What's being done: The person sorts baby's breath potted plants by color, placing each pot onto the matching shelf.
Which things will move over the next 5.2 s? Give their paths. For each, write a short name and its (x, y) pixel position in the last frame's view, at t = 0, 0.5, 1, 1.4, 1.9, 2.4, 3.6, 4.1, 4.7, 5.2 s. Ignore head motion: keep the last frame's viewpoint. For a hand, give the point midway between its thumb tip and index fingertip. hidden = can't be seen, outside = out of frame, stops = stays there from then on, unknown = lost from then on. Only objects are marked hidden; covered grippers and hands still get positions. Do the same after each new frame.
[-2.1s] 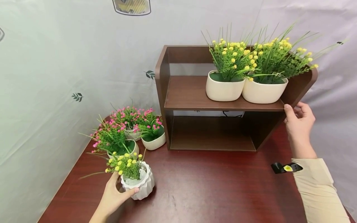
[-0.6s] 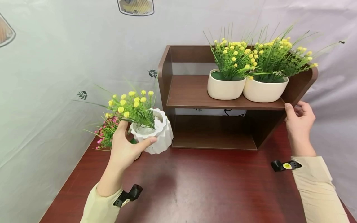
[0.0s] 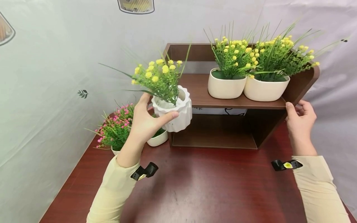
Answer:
yellow flowers in ribbed white pot: (170, 99) (184, 88) (190, 84) (192, 81) (192, 76) stops
pink flowers in oval cream pot: (158, 136) (158, 136) (158, 136) (158, 136) (158, 136) (158, 136) (158, 136) (158, 136) (158, 136) (155, 128)
left hand: (166, 99) (182, 88) (187, 83) (189, 80) (188, 75) (187, 73) (170, 108) (156, 124) (149, 138) (148, 138)

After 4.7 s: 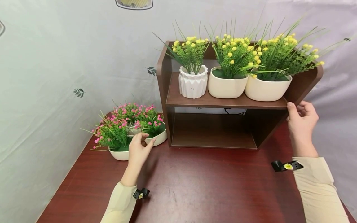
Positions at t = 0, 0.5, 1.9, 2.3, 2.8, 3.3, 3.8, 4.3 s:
pink flowers in oval cream pot: (154, 130) (154, 130) (154, 131) (154, 134) (153, 139) (155, 147) (156, 149) (157, 149)
left hand: (148, 138) (146, 138) (147, 135) (147, 139) (145, 147) (146, 154) (146, 157) (146, 158)

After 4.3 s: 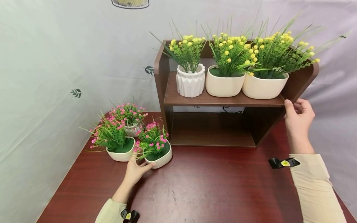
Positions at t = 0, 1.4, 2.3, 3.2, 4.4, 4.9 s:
pink flowers in oval cream pot: (156, 149) (182, 154) (198, 146) (213, 137) (224, 134) (229, 132)
left hand: (145, 158) (170, 162) (187, 153) (203, 143) (214, 139) (218, 137)

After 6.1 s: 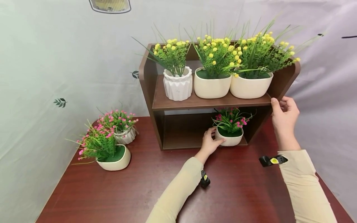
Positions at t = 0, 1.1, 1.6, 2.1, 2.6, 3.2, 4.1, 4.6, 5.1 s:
left hand: (220, 134) (220, 136) (211, 137) (199, 136) (188, 138) (176, 141) (144, 164) (124, 174) (98, 166)

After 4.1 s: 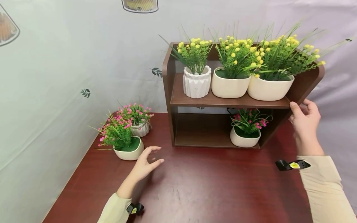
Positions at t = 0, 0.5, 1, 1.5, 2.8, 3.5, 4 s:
pink flowers in oval cream pot: (125, 142) (125, 142) (125, 142) (124, 142) (126, 143) (132, 145) (138, 148)
left hand: (158, 157) (139, 164) (115, 155) (115, 148) (119, 152) (126, 155) (132, 157)

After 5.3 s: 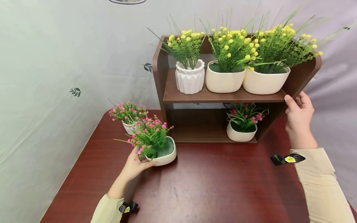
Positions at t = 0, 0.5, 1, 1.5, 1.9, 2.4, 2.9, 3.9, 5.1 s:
pink flowers in oval cream pot: (157, 145) (167, 146) (175, 144) (183, 137) (187, 133) (195, 130) (198, 128) (205, 126) (214, 125)
left hand: (149, 154) (159, 155) (167, 153) (175, 146) (179, 140) (187, 136) (191, 134) (198, 132) (206, 129)

